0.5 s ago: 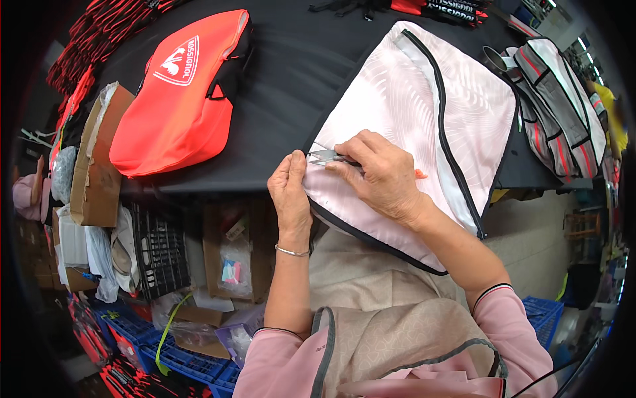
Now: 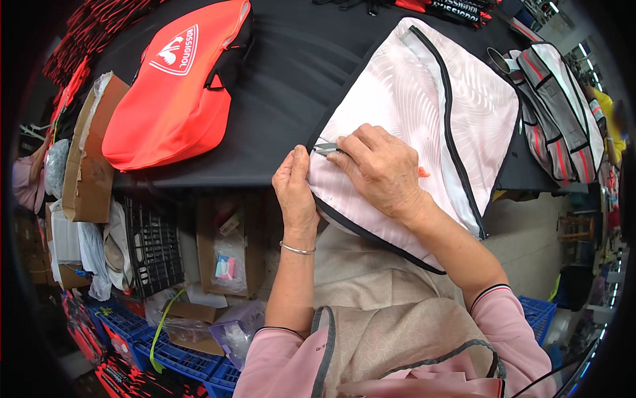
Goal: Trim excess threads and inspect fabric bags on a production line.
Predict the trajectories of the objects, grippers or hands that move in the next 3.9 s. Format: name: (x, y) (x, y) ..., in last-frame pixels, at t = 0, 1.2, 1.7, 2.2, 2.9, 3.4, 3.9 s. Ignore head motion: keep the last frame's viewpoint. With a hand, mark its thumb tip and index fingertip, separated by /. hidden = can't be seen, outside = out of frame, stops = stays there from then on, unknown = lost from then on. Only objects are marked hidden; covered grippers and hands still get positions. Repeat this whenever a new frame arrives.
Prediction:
pink patterned fabric bag: (422, 137) (424, 135) (416, 138) (417, 140) (407, 142) (405, 143) (401, 144)
thread snips with orange ribbon: (334, 148) (343, 146) (492, 166) (474, 166) stops
left hand: (298, 147)/(312, 155) (280, 143)/(298, 144) (393, 141)/(404, 112) (386, 178)/(388, 169) (384, 178)/(404, 155) (381, 174)/(403, 143) (381, 175)/(400, 145)
right hand: (336, 158)/(347, 150) (345, 151)/(356, 147) (481, 156)/(488, 156) (466, 161)/(478, 160) (465, 161)/(467, 168) (464, 163)/(469, 173) (464, 164)/(469, 174)

